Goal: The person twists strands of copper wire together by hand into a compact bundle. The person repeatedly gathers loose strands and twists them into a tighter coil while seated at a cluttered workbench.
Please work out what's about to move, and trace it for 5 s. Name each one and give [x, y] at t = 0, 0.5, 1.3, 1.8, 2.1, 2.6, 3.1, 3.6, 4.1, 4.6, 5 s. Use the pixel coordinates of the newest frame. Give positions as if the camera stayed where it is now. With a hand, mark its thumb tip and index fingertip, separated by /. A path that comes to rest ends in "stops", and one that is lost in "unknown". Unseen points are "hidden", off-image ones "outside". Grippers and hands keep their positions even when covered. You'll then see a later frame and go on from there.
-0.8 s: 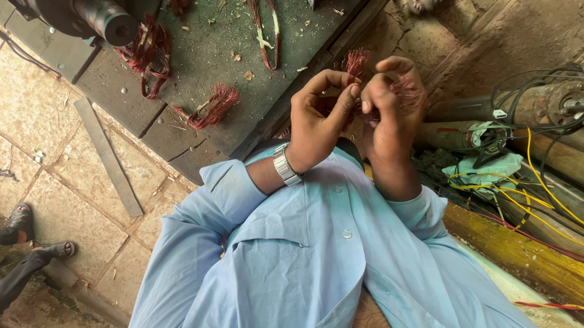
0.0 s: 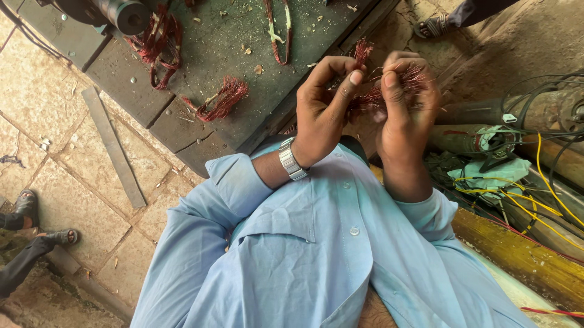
bundle of reddish copper wire strands: [376, 89] [391, 85] [382, 90] [382, 88] [373, 88] [381, 94] [373, 90] [376, 87] [378, 87] [385, 99] [383, 93]
left hand: [355, 76]/[357, 69] [370, 90]/[370, 83] [357, 82]/[361, 74] [360, 81]/[363, 80] [350, 72]/[353, 75] [353, 77]/[354, 75] [348, 79]/[350, 75] [353, 84]/[349, 76] [356, 81]/[351, 74] stops
right hand: [389, 74]/[389, 75] [385, 75]/[389, 68] [377, 82]/[380, 71] [380, 76]/[376, 74] [381, 76]/[376, 79] [389, 82]/[393, 67] [360, 139]/[384, 52] [350, 115]/[367, 71] [356, 107]/[368, 81] [367, 109]/[366, 102] [369, 105]/[364, 95]

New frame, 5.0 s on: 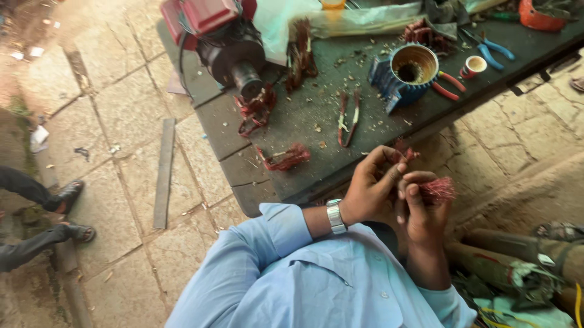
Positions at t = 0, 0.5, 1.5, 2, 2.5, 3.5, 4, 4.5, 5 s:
bundle of reddish copper wire strands: [424, 180] [426, 183] [427, 189] [446, 194] [470, 193] [467, 185] [462, 181] [470, 186] [490, 197]
left hand: [403, 165]/[403, 161] [402, 172]/[402, 165] [407, 170]/[407, 169] [421, 172]/[422, 169] [444, 173]/[443, 171] [437, 179]/[439, 180] [430, 174]/[436, 176] [437, 178]/[441, 174] [458, 189]/[458, 185]
right hand: [413, 186]/[409, 179] [412, 185]/[403, 182] [437, 188]/[416, 213] [446, 191]/[427, 214] [478, 192]/[460, 218] [449, 177]/[447, 172] [444, 174]/[441, 170] [453, 177]/[456, 175] [472, 185]/[472, 186]

